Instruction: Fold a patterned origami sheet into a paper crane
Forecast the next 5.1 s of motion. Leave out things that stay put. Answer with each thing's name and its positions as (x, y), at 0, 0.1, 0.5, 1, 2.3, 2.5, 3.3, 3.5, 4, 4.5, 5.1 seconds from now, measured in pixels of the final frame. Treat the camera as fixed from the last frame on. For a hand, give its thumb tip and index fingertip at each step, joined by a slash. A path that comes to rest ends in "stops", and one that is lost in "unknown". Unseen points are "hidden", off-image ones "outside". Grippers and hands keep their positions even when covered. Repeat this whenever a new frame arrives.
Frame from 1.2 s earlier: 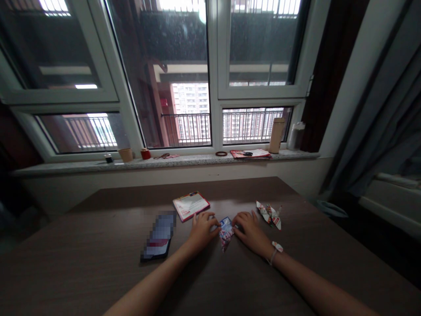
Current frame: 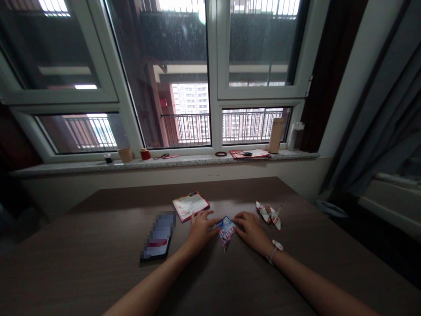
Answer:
red and blue patterned origami paper: (226, 231) (226, 231) (226, 232) (226, 231) (226, 223) (226, 222) (227, 228) (229, 227) (227, 227) (227, 228) (228, 232)
left hand: (219, 228)/(222, 219) (218, 228)/(222, 220) (217, 228)/(219, 224) (215, 226)/(217, 226) (221, 230)/(223, 225) (221, 230)/(222, 222) (217, 225)/(220, 221) (220, 225)/(221, 223) (222, 231)/(222, 224) (221, 232)/(221, 228) (223, 231)/(222, 230)

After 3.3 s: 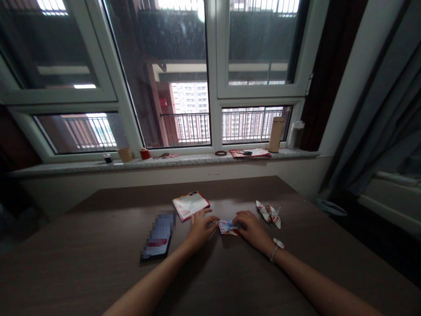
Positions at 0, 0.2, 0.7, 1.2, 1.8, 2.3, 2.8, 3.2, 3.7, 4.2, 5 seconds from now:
left hand: (217, 224)/(220, 220) (220, 223)/(221, 222) (223, 230)/(222, 223) (221, 231)/(221, 227) (223, 230)/(223, 228) (220, 224)/(221, 228) (221, 227)/(221, 229) (222, 228)/(221, 224) stops

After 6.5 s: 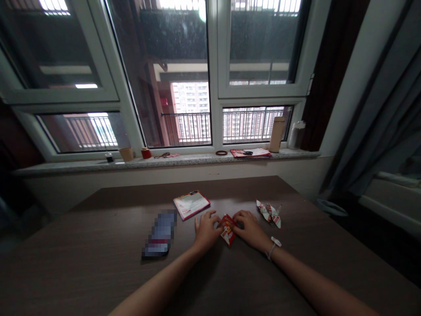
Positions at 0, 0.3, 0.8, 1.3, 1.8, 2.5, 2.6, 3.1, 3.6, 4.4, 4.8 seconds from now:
left hand: (221, 226)/(222, 225) (221, 227)/(221, 224) (221, 227)/(221, 224) (223, 230)/(223, 224) (223, 233)/(223, 226) (226, 232)/(222, 220) (227, 233)/(222, 220) (227, 243)/(224, 221) stops

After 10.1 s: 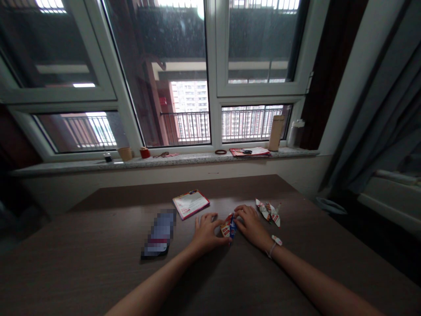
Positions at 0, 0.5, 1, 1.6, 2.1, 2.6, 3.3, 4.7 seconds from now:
left hand: (231, 242)/(226, 223) (230, 241)/(226, 222) (230, 235)/(226, 220) (220, 226)/(224, 222) (222, 226)/(224, 223) stops

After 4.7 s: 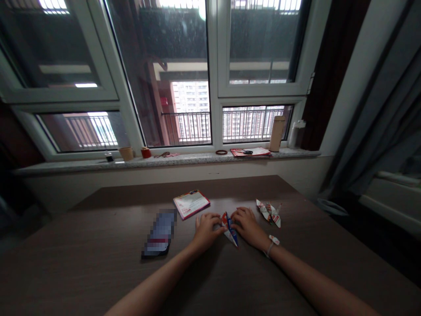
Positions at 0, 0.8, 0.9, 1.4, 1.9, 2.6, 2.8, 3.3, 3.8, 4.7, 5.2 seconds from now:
left hand: (226, 228)/(224, 226) (227, 228)/(224, 228) (226, 228)/(224, 228) (224, 227)/(223, 228) (223, 225)/(221, 225) (223, 225)/(220, 221) (222, 226)/(219, 220) (222, 226)/(218, 220) (223, 226)/(219, 220) (223, 226)/(223, 224) (222, 225)/(222, 225)
right hand: (232, 225)/(231, 225) (231, 225)/(230, 224) (231, 225)/(230, 224) (231, 225)/(231, 225) (223, 229)/(230, 223) (223, 226)/(230, 224) (223, 226)/(230, 223) (223, 233)/(231, 225) (227, 245)/(230, 224) (233, 224)/(233, 226) (232, 225)/(232, 228)

